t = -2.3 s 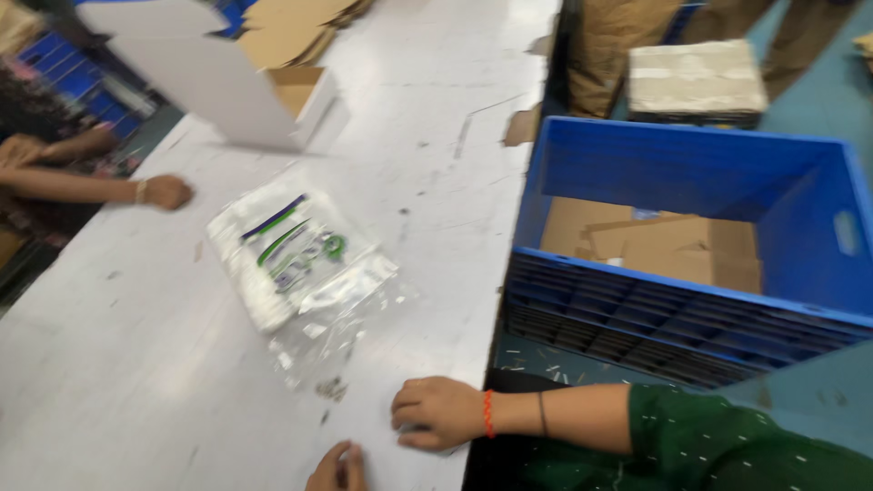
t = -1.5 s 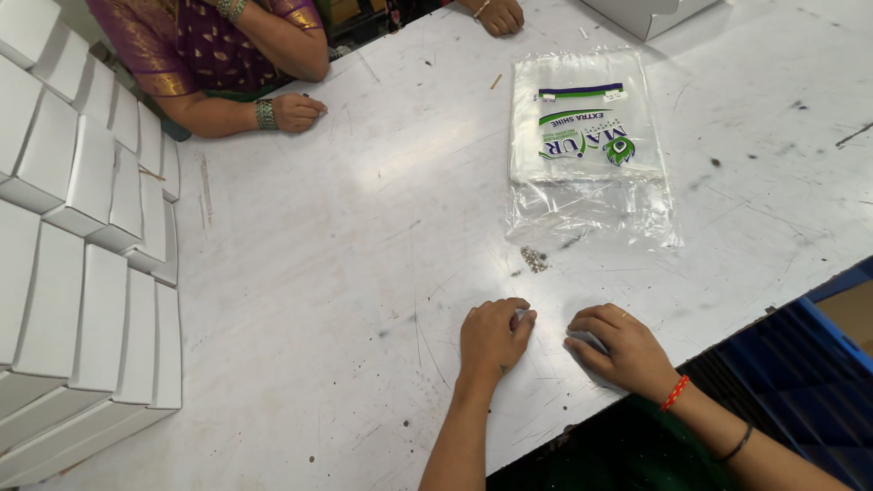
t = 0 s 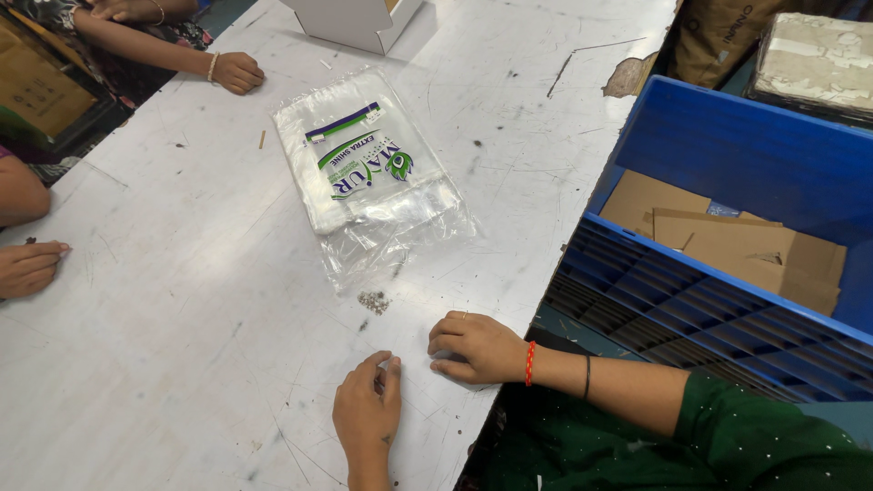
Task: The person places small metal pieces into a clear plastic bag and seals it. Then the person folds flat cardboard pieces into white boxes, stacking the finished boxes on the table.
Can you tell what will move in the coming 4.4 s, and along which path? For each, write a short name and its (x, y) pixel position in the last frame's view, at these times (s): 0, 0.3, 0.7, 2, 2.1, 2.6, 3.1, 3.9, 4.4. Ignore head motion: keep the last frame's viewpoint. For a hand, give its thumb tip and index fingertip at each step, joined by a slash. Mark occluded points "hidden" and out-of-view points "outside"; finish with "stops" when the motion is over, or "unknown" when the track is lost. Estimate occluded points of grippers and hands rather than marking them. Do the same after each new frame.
single clear plastic bag: hidden hidden hidden hidden hidden hidden hidden (406, 379) (341, 371)
left hand: (395, 363)/(389, 360) (395, 364)/(388, 361) (396, 363)/(389, 360) (398, 362)/(391, 361) (399, 363)/(392, 360) (389, 353)/(385, 353) (383, 317)/(375, 326) (226, 385)/(262, 351) (229, 424)/(185, 433)
right hand: (435, 369)/(439, 357) (434, 369)/(438, 357) (435, 368)/(437, 356) (436, 370)/(438, 357) (435, 369)/(438, 357) (443, 349)/(437, 335) (390, 245)/(387, 227) (370, 477)/(365, 480) (357, 268)/(358, 270)

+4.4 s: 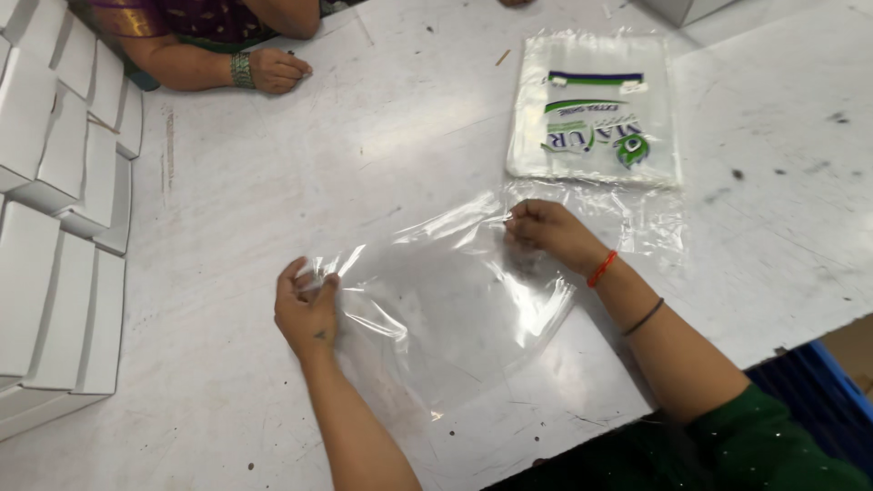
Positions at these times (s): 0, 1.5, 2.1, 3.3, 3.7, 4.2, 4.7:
single clear plastic bag: (439, 303) (428, 327) (470, 299) (576, 337) (526, 294) (481, 280) (480, 268)
left hand: (335, 280)/(304, 263) (484, 261)/(473, 255) (409, 259)/(372, 245) (492, 279)/(447, 246) (421, 263)/(417, 248) (387, 267)/(384, 253) (384, 258)/(381, 250)
right hand: (512, 223)/(510, 226) (489, 267)/(488, 266) (540, 245)/(530, 225) (679, 321)/(683, 314) (627, 271)/(626, 263) (555, 241)/(549, 234) (566, 232)/(562, 223)

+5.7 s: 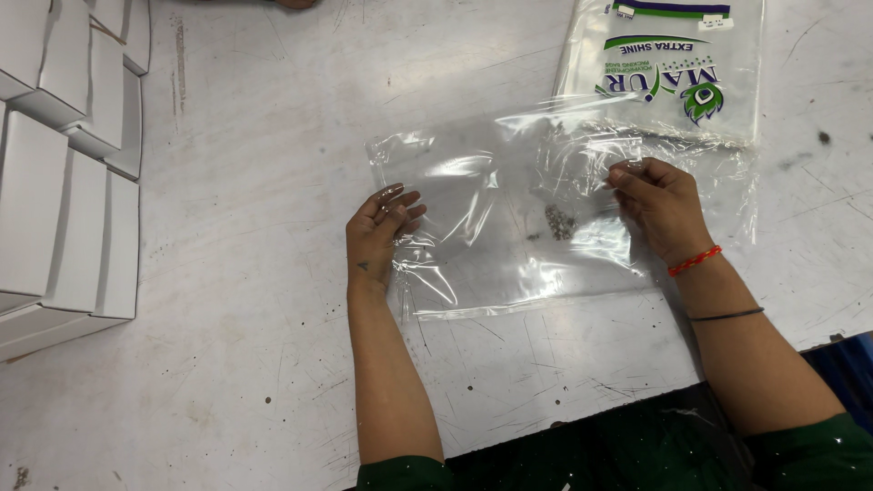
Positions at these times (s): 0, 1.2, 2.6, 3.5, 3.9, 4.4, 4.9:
single clear plastic bag: (516, 211) (524, 232) (523, 233) (510, 223) (521, 225) (513, 211) (522, 212)
left hand: (402, 207)/(402, 188) (398, 198)/(408, 197) (381, 215)/(400, 212) (383, 202)/(375, 180) (412, 207)/(407, 195) (409, 207)/(404, 193) (425, 217)/(416, 196)
right hand: (619, 174)/(616, 173) (630, 173)/(625, 172) (662, 158)/(641, 156) (630, 181)/(626, 158) (631, 180)/(624, 161) (623, 180)/(619, 168) (632, 172)/(626, 165)

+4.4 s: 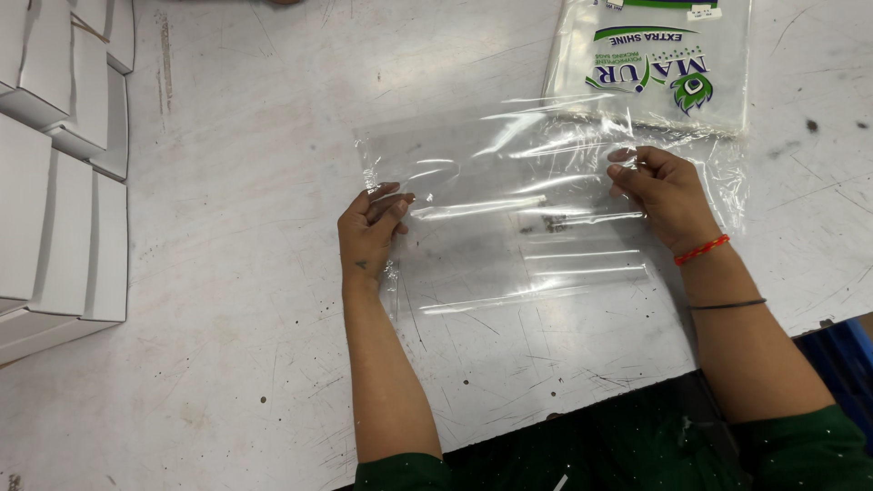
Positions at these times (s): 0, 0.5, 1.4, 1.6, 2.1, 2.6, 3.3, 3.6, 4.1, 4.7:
single clear plastic bag: (507, 205) (516, 205) (498, 161) (513, 174) (493, 161) (481, 188) (482, 197) (488, 197) (498, 200) (493, 181)
left hand: (404, 201)/(398, 188) (419, 211)/(411, 191) (395, 190)/(390, 181) (408, 190)/(401, 179) (406, 180)/(406, 170) (463, 210)/(454, 194) (441, 205)/(426, 195) (436, 205)/(426, 191) (418, 204)/(409, 185) (433, 202)/(423, 184)
right hand: (616, 173)/(612, 161) (625, 165)/(619, 158) (620, 160)/(614, 158) (641, 147)/(635, 148) (604, 180)/(601, 176) (597, 191)/(582, 178) (580, 209)/(573, 186) (586, 197)/(573, 194) (583, 192)/(588, 207) (594, 196)/(596, 183)

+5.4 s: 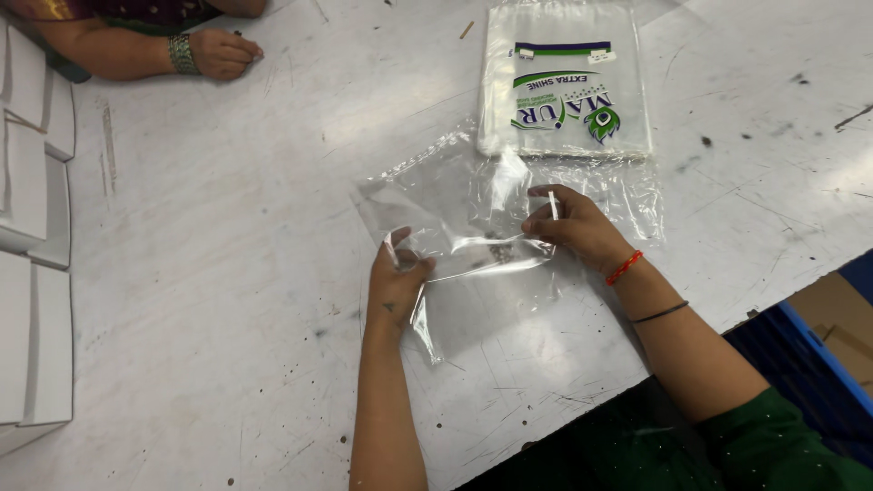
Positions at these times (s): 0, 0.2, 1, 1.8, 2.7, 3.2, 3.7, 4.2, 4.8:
single clear plastic bag: (464, 239) (440, 232) (467, 229) (471, 248) (488, 262) (497, 265) (512, 267) (626, 350) (625, 365)
left hand: (431, 257)/(410, 228) (398, 251)/(376, 236) (491, 276)/(485, 233) (501, 292)/(498, 269) (452, 243)/(455, 236) (463, 246)/(476, 243) (461, 244)/(440, 225) (495, 260)/(464, 222) (536, 205)/(524, 198)
right hand: (533, 226)/(533, 193) (527, 237)/(520, 186) (513, 245)/(488, 237) (514, 247)/(490, 250) (502, 246)/(488, 246) (502, 238)/(498, 243) (514, 240)/(540, 166) (625, 330)/(618, 280) (635, 386)/(618, 334)

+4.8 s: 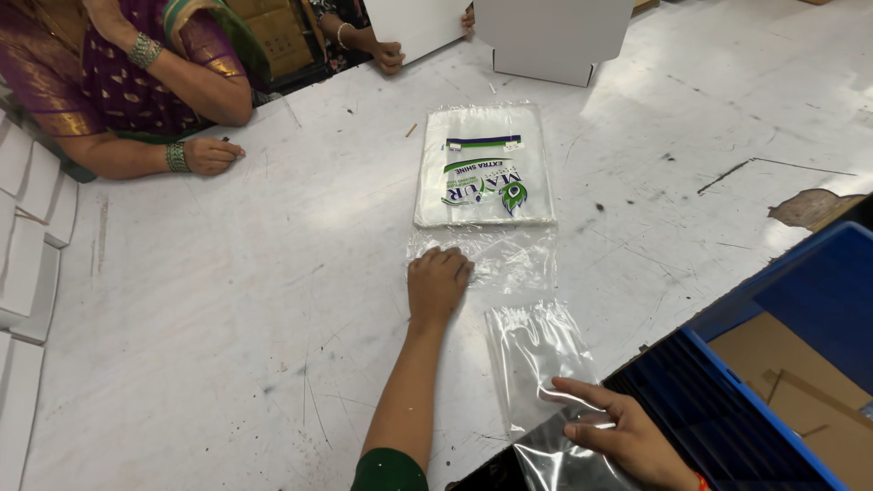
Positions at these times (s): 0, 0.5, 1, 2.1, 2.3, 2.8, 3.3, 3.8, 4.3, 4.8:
Mayur printed pack of plastic bags: (484, 187) (489, 218) (501, 252) (511, 269) (512, 266) (500, 273) (503, 264) (529, 226) stops
single clear plastic bag: (557, 409) (532, 421) (560, 432) hidden hidden hidden hidden hidden hidden hidden
left hand: (474, 266)/(464, 261) (487, 288)/(476, 295) (537, 333)/(516, 341) (571, 374)/(557, 381) (571, 379)/(551, 390) (549, 405)/(536, 391) (513, 409)/(481, 337) (496, 311)/(471, 283) (473, 300)/(472, 303) (479, 301)/(472, 306)
right hand: (563, 429)/(551, 380) (547, 453)/(528, 402) (566, 472)/(554, 411) (489, 303)/(490, 274) (497, 324)/(499, 282) (465, 310)/(471, 276) (474, 347)/(478, 293) (509, 302)/(519, 256) (558, 385)/(555, 370) (696, 65)/(692, 97)

